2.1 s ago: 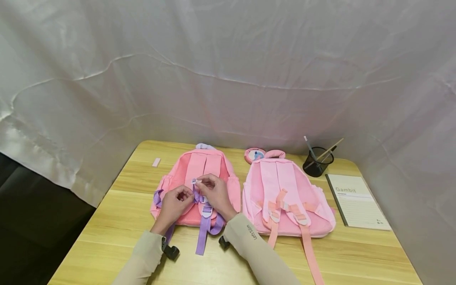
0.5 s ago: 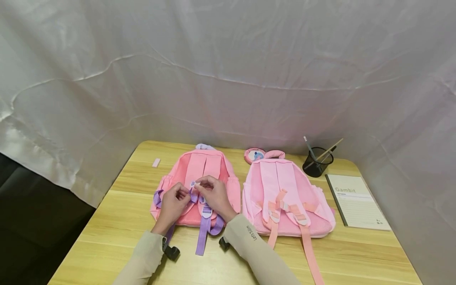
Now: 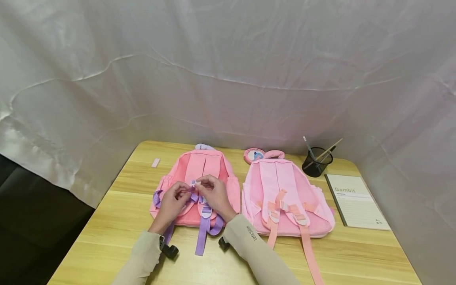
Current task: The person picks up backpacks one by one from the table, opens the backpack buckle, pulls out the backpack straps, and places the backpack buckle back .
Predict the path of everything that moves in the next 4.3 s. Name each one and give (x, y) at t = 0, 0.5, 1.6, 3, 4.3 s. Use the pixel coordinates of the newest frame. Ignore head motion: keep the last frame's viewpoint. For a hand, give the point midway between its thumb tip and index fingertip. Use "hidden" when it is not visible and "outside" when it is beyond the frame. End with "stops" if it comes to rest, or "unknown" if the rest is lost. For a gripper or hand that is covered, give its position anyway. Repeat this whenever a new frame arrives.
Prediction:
right hand: (197, 183) (198, 182) (196, 184) (196, 184) (209, 183)

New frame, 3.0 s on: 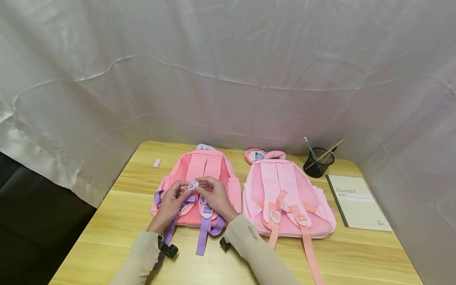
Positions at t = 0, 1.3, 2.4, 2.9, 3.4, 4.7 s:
purple chest strap with white buckle: (193, 186) (193, 186) (213, 177) (218, 181) (218, 185) (214, 188)
left hand: (192, 187) (192, 187) (212, 178) (217, 182) (219, 185) (220, 188)
right hand: (197, 184) (210, 183) (246, 186) (275, 192) (291, 206) (287, 208)

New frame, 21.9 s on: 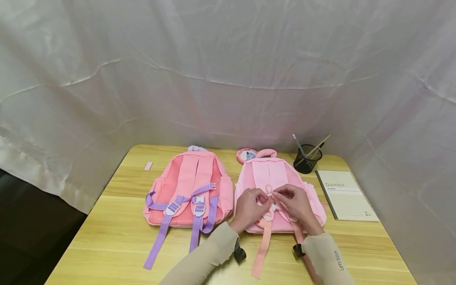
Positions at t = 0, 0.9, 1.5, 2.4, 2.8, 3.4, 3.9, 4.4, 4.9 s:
left hand: (270, 202) (271, 202) (271, 198) (270, 195) (270, 198) (268, 195) (268, 197) (268, 198) (268, 187)

